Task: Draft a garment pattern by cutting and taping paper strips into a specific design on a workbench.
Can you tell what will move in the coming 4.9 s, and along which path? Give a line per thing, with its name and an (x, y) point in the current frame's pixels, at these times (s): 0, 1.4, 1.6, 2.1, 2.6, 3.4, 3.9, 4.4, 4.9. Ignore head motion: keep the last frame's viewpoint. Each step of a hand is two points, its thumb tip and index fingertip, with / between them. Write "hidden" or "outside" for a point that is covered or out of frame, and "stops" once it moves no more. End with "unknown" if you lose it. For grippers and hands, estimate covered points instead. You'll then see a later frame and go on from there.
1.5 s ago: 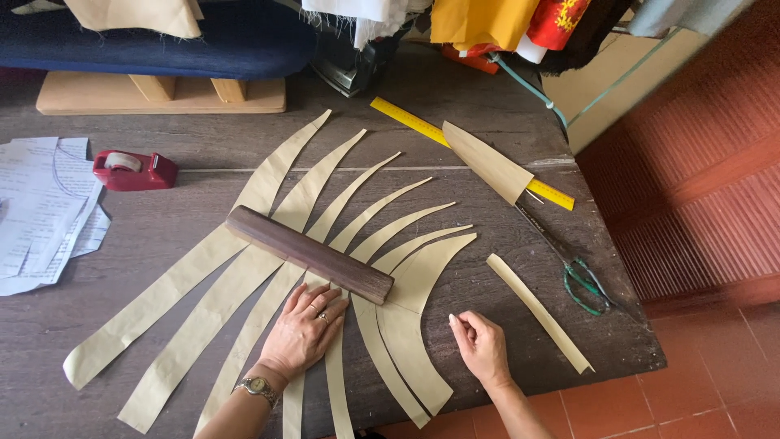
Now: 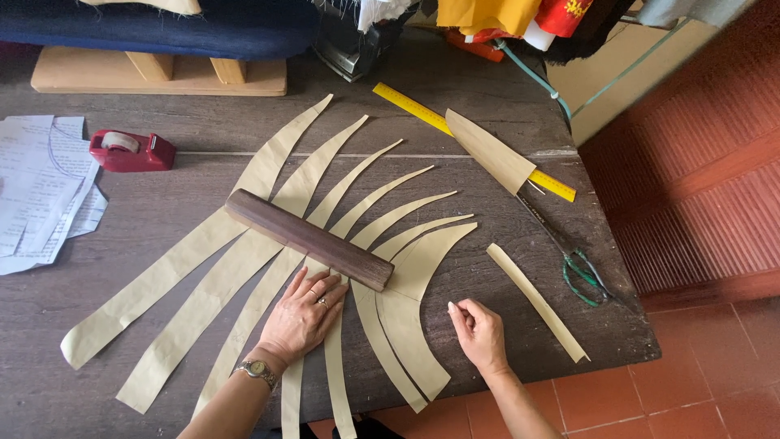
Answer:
left hand: (339, 304)/(347, 285) (342, 306)/(349, 284) (344, 305)/(348, 289) (344, 306)/(348, 291) (344, 307)/(349, 290) (344, 305)/(349, 290) (346, 306)/(348, 290) (344, 306)/(348, 287) (304, 261)/(325, 231)
right hand: (451, 307)/(458, 322) (452, 306)/(461, 323) (451, 307)/(455, 314) (451, 307)/(455, 313) (453, 308)/(456, 314) (452, 305)/(454, 313) (407, 271)/(405, 262) (410, 322)/(406, 306) (376, 346)/(372, 313)

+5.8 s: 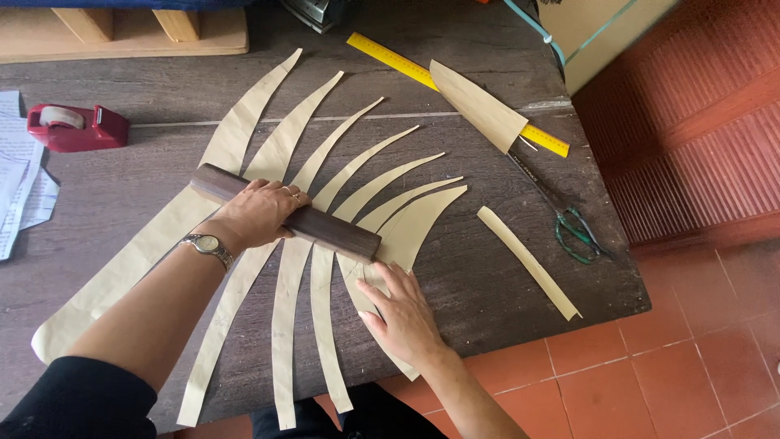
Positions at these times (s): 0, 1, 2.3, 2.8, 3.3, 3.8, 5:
dark wooden weight bar: (285, 213) (229, 183) (237, 195) stops
left hand: (291, 237)/(308, 204) (236, 211)/(259, 178) (243, 222)/(264, 190) (307, 268)/(310, 257) (362, 333)/(378, 317) (360, 335)/(377, 318) (354, 336)/(373, 322)
right hand: (361, 314)/(358, 282) (361, 313)/(358, 282) (363, 312)/(357, 282) (422, 280)/(408, 266) (422, 282)/(404, 273) stops

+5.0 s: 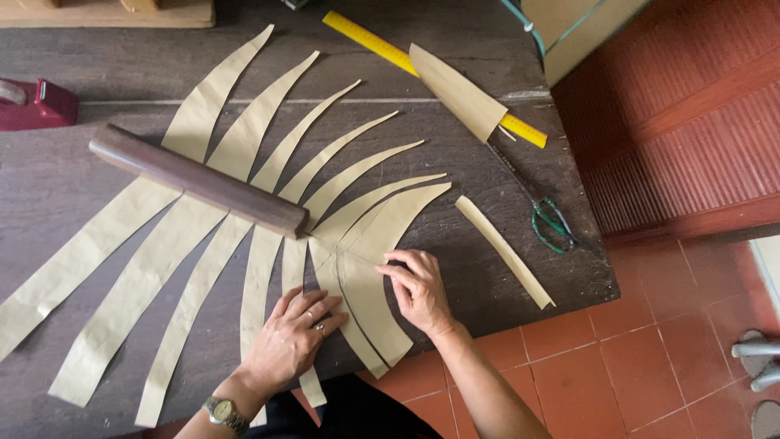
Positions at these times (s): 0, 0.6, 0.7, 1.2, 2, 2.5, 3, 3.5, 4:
left hand: (325, 328)/(346, 314) (316, 337)/(339, 319) (306, 330)/(332, 313) (276, 340)/(299, 322) (258, 336)/(279, 321) (256, 341)/(277, 323) (249, 338)/(269, 319) (240, 334)/(262, 316) (200, 226)/(217, 185)
right hand: (393, 274)/(378, 269) (396, 274)/(379, 268) (395, 273)/(381, 267) (397, 273)/(382, 268) (402, 271)/(387, 265) (407, 266)/(392, 261) stops

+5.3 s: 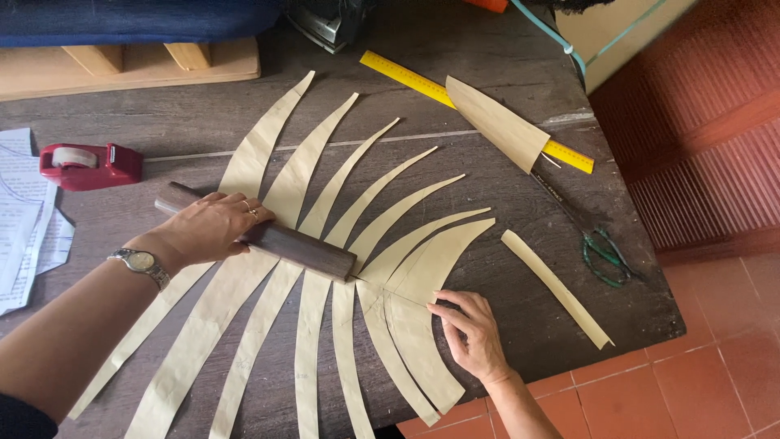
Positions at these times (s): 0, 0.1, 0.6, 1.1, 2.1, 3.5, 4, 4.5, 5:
dark wooden weight bar: (256, 232) (257, 232) (261, 232) (247, 231) (252, 230) (305, 178) (305, 181) (315, 189) (315, 189)
left hand: (248, 251)/(271, 215) (249, 252)/(271, 214) (241, 247)/(217, 204) (257, 285)/(212, 263) (250, 288)/(204, 261) (250, 288)/(205, 262) (252, 288)/(207, 260) (253, 285)/(208, 257) (257, 308)/(225, 276)
right hand: (444, 317)/(428, 306) (445, 317)/(428, 306) (326, 267)/(329, 226) (287, 261)/(286, 221) (274, 257)/(289, 219) (327, 212)/(343, 178) (328, 211)/(339, 182) (439, 204)/(448, 190) (569, 313)/(569, 289)

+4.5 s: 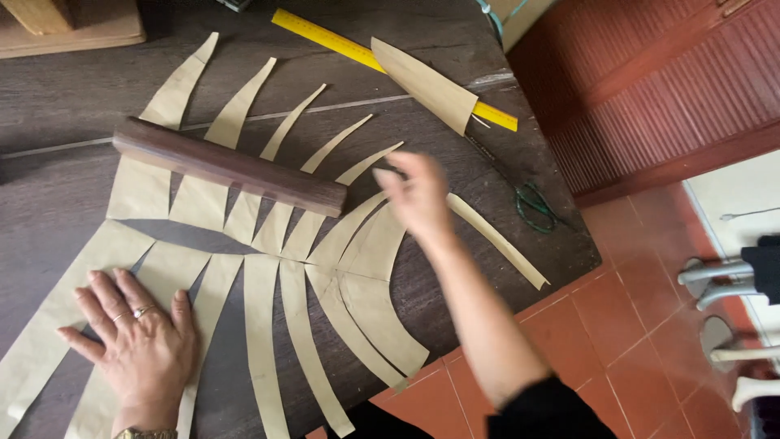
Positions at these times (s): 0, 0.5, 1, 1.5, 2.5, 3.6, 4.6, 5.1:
narrow folded paper strip: (498, 240) (491, 231) (372, 292) (246, 359) (119, 325) outside hidden hidden
tapered brown paper piece: (427, 87) (427, 87) (427, 87) (427, 87) (436, 54) (88, 317) (453, 263) (403, 232)
green-handled scissors: (516, 189) (516, 189) (516, 189) (516, 189) (516, 189) (516, 189) (519, 185) (540, 263)
left hand: (180, 292)/(112, 269) (190, 317)/(140, 288) (292, 344)/(278, 294) (213, 336)/(215, 329) (100, 368)/(100, 361) (9, 382)/(39, 324) (466, 302)/(425, 250) (446, 270)/(419, 237)
right hand: (380, 173)/(387, 157) (509, 263)/(507, 241) (396, 310)/(384, 307) (306, 350)/(299, 350) (495, 99)/(487, 84) (146, 400)/(125, 401) (539, 216)/(532, 173) (542, 287)/(534, 282)

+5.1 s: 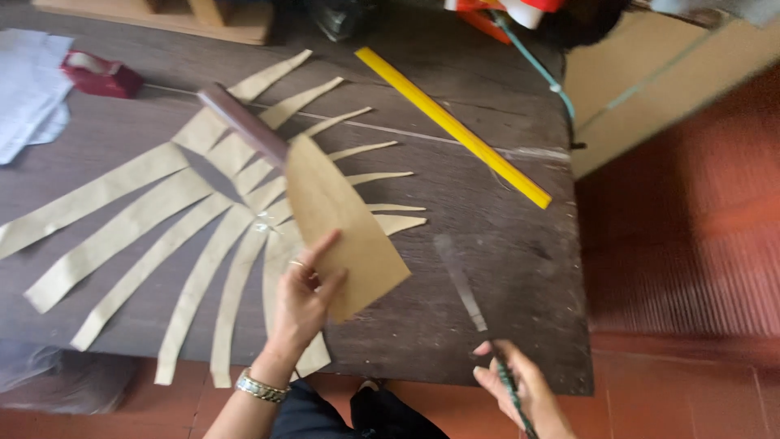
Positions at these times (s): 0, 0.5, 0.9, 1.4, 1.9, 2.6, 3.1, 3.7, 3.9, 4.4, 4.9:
tapered brown paper piece: (341, 232) (382, 233) (397, 250) (396, 252) (422, 284) (457, 322) (466, 325) (82, 305) outside outside outside
green-handled scissors: (490, 344) (470, 364) (467, 356) (465, 356) (462, 358) (472, 356) (481, 311) (516, 253) stops
wide brown paper strip: hidden hidden hidden hidden hidden (458, 280) (458, 280) (458, 280) (458, 280) (387, 304) (346, 275)
left hand: (344, 273)/(336, 233) (378, 271)/(349, 212) (392, 283)/(367, 220) (391, 286)/(368, 222) (404, 294)/(385, 229) (436, 324)/(413, 248) (446, 325)/(428, 257) (93, 319)/(38, 299) outside outside outside
right hand: (479, 370)/(476, 360) (474, 389)/(448, 372) (472, 374)/(442, 363) (462, 375)/(455, 382) (472, 372)/(445, 336) (476, 361)/(444, 333) (472, 317)/(469, 327) (512, 271)/(531, 251) (469, 311)/(490, 297) (457, 333)/(469, 334) (453, 320)/(480, 320)

